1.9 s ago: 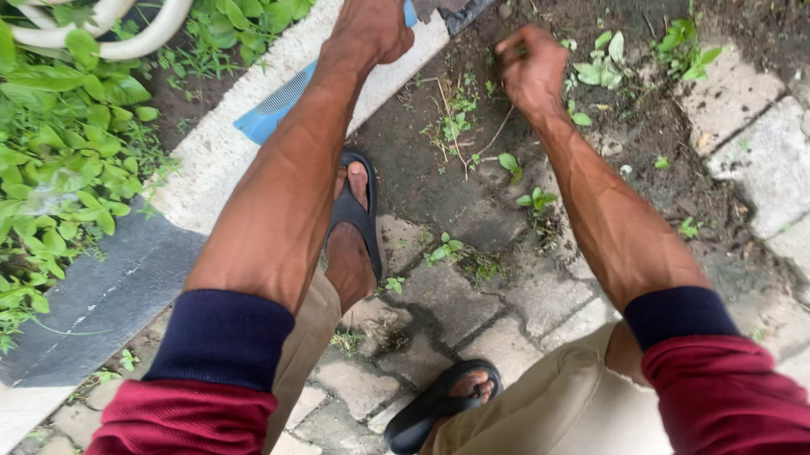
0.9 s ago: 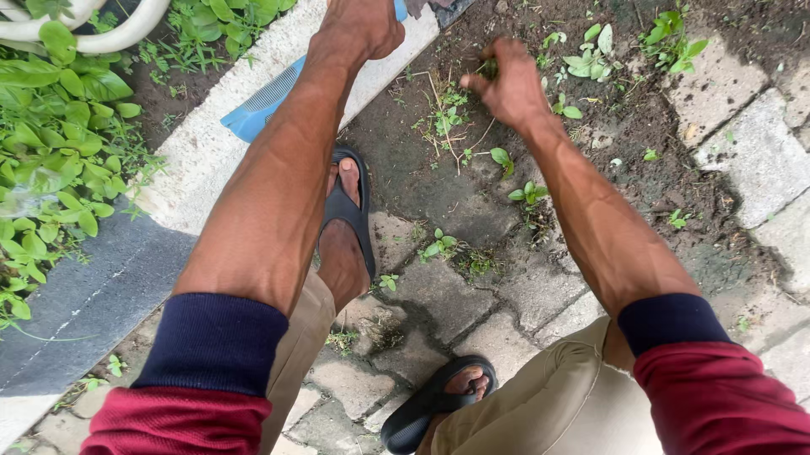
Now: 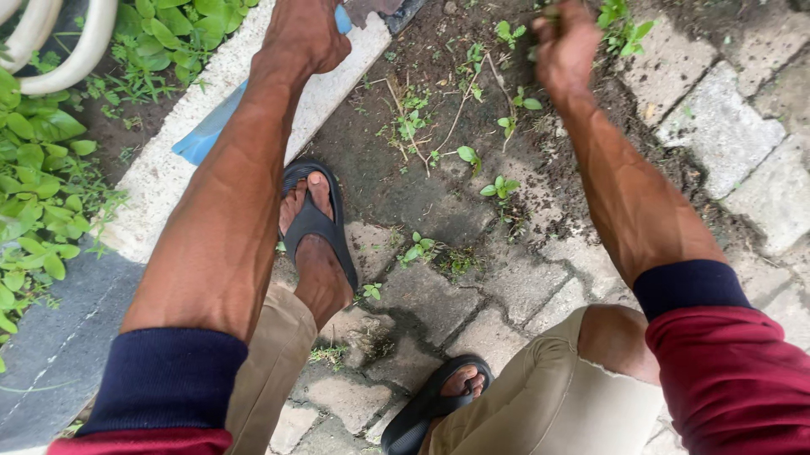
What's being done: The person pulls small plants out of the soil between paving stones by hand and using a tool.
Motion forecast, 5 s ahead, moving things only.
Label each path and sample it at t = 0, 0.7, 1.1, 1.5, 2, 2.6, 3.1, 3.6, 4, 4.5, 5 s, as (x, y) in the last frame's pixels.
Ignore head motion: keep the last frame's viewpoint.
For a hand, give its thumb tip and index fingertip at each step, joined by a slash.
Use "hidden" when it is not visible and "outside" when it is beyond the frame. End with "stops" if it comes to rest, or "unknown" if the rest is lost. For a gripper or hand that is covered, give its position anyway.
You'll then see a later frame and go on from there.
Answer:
long blade with blue handle: (339, 21) (347, 21) (352, 18) (346, 15) (353, 19) (350, 16) (351, 21) (353, 27) (356, 29) (346, 34) (356, 34)
thin dry twig: (458, 114) (458, 114) (458, 114) (458, 114) (458, 114) (458, 114) (446, 106) (443, 113) (437, 96) (451, 96) (466, 96)
left hand: (338, 39)/(334, 10) (341, 44)/(335, 11) (343, 31)/(341, 5) (344, 31)/(340, 9) (347, 37)/(343, 14) (347, 34)/(343, 9) (346, 40)/(344, 10) (345, 43)/(339, 19) (353, 45)/(346, 21) (340, 44)/(335, 31) (345, 40)/(340, 43)
right hand: (554, 24)/(544, 17) (511, 44)/(518, 12) (539, 24)/(532, 9) (501, 41)/(494, 45) (465, 77)/(466, 73) (484, 95)/(485, 81) (513, 94)/(496, 92) (499, 80)/(487, 77) (489, 77)/(471, 75) (470, 77)/(451, 78) (438, 97)/(423, 102)

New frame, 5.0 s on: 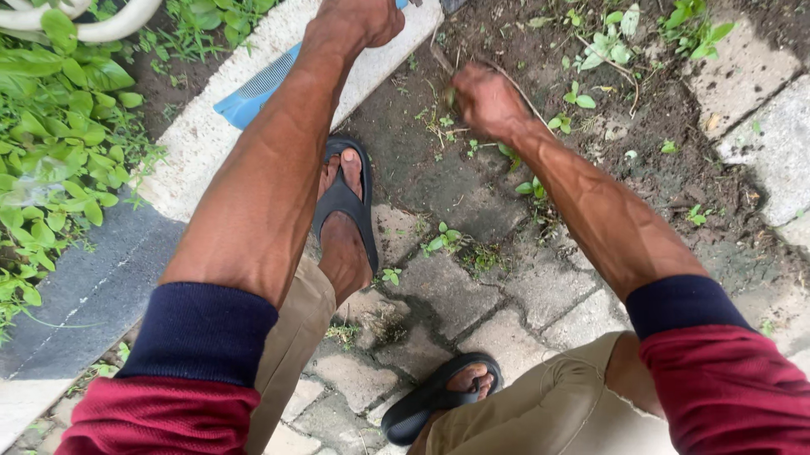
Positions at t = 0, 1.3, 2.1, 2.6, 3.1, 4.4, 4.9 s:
long blade with blue handle: (396, 5) hidden (385, 30) (386, 34) (386, 37) (392, 37) (402, 36)
thin dry twig: (516, 88) (630, 137) stops
right hand: (474, 80)/(458, 84) (472, 80)/(469, 74) (430, 121)/(437, 107) (420, 125)/(428, 117) (421, 91)/(425, 88) (494, 38)/(484, 33) (511, 119)/(503, 118)

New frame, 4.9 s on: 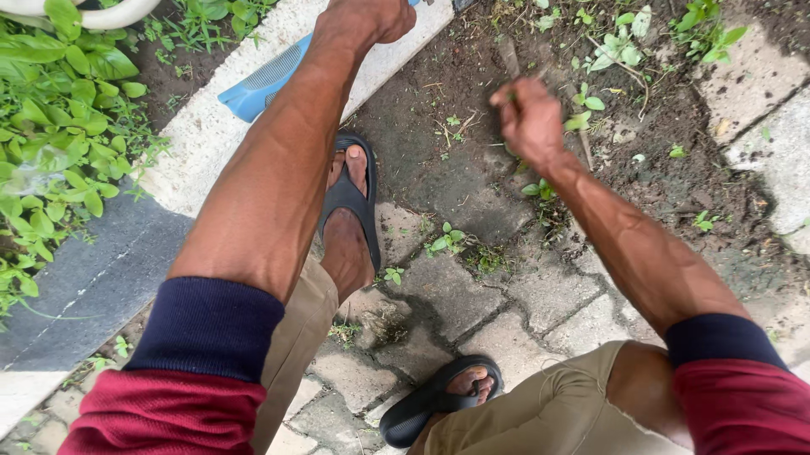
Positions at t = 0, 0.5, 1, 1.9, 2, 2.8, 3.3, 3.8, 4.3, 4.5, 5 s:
long blade with blue handle: (399, 6) outside outside (418, 175) (407, 188) (418, 197) (417, 203) (427, 191) (430, 185) (435, 181) (411, 170)
leafy green weed: (539, 191) (539, 191) (539, 191) (624, 75) hidden hidden hidden hidden hidden hidden hidden
right hand: (509, 97)/(501, 95) (489, 108)/(503, 75) (466, 116)/(467, 106) (600, 94)/(604, 81) (552, 153)/(561, 127) (543, 126)/(536, 128) (555, 124)/(558, 125) (560, 164)/(562, 160) (537, 161)/(540, 155) (528, 155)/(523, 152) (525, 132)/(516, 130)

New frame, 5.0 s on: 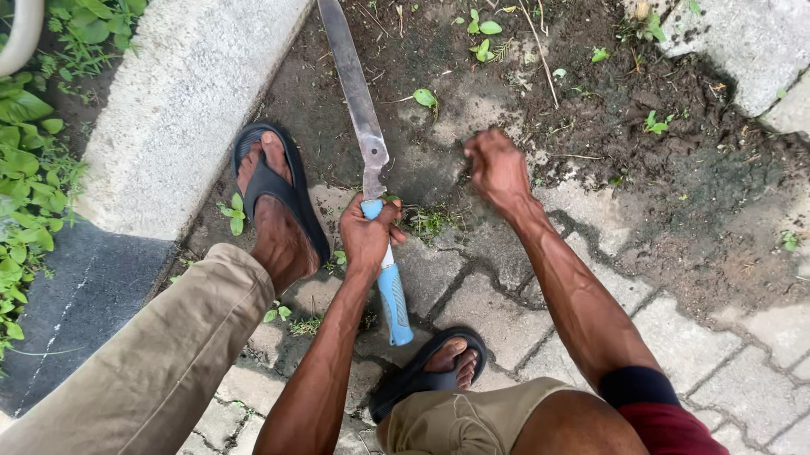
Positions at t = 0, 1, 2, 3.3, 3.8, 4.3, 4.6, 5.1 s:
long blade with blue handle: (372, 190) (385, 187) (487, 251) (418, 267) (420, 255) (424, 221) (399, 228) (412, 231)
left hand: (396, 204)/(390, 205) (402, 197)/(393, 199) (487, 307)/(495, 258) (419, 267)/(426, 289) (418, 286)/(411, 251) (406, 255)/(405, 217) (388, 260)/(385, 223) (400, 254)/(398, 224)
right hand: (480, 144)/(472, 142) (423, 218)/(418, 197) (500, 176)/(505, 163) (431, 205)/(456, 166) (454, 183)/(482, 151) (452, 158)/(467, 123) (413, 174)/(428, 141) (428, 167)/(444, 128)

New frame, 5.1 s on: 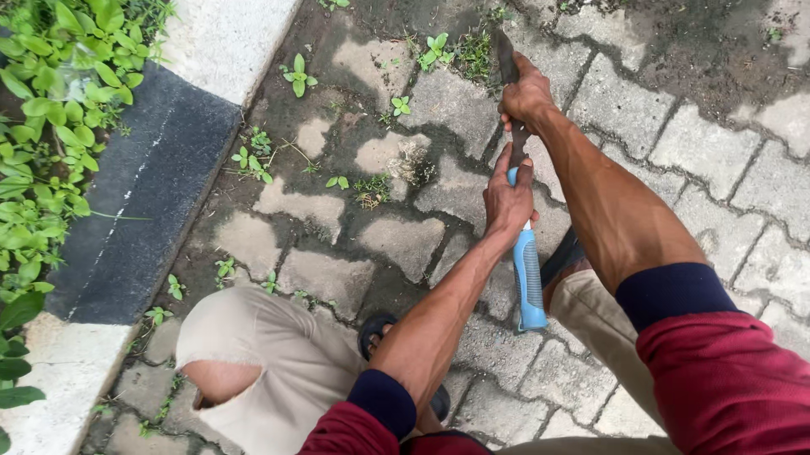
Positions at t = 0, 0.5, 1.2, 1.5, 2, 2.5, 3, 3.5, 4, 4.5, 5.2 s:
long blade with blue handle: (518, 154) (513, 153) (506, 164) (443, 135) (348, 159) (321, 138) (347, 149) (325, 145) (423, 201) (498, 134) (543, 33)
left hand: (529, 164)/(510, 144) (523, 168)/(502, 146) (516, 187)/(495, 155) (446, 155)/(450, 129) (351, 175)/(351, 146) (321, 160)/(324, 128) (349, 165)/(365, 138) (331, 166)/(333, 139) (436, 215)/(425, 176) (515, 140)/(491, 133) (521, 52)/(495, 15)
right hand: (512, 92)/(516, 52) (515, 88)/(530, 48) (503, 100)/(515, 61) (500, 93)/(539, 82) (398, 107)/(432, 88) (374, 91)/(411, 79) (412, 111)/(445, 108) (386, 99)/(421, 85) (443, 123)/(467, 94) (484, 43)/outside (520, 26)/(501, 2)

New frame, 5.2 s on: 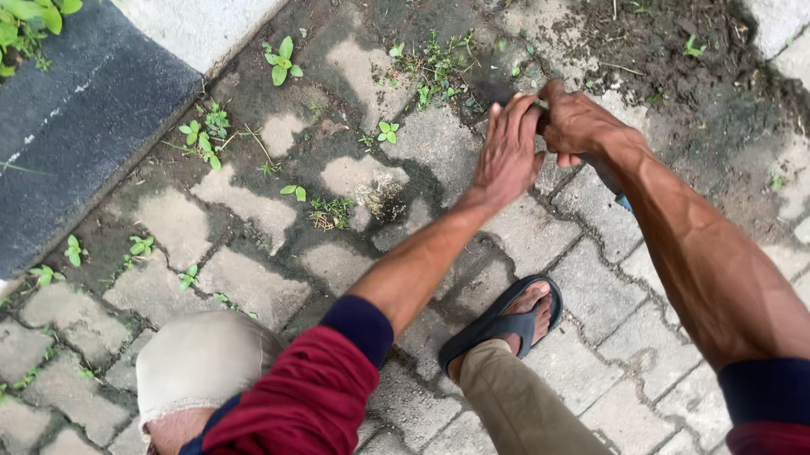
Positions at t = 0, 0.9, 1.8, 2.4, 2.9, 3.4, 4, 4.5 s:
long blade with blue handle: (576, 142) (652, 136) (638, 133) (607, 129) (588, 2) outside (596, 21) (630, 60)
left hand: (548, 147)/(537, 105) (573, 103)/(548, 102) (554, 98)/(531, 96) (548, 90)/(531, 89) (500, 13)/(494, 15) (487, 6)/(487, 7) (511, 26)/(510, 31) (542, 70)/(538, 77)
right hand: (557, 127)/(547, 93) (666, 166)/(679, 131) (654, 160)/(679, 120) (620, 150)/(632, 117) outside (598, 6)/outside (619, 18)/(599, 0) (648, 54)/(629, 39)

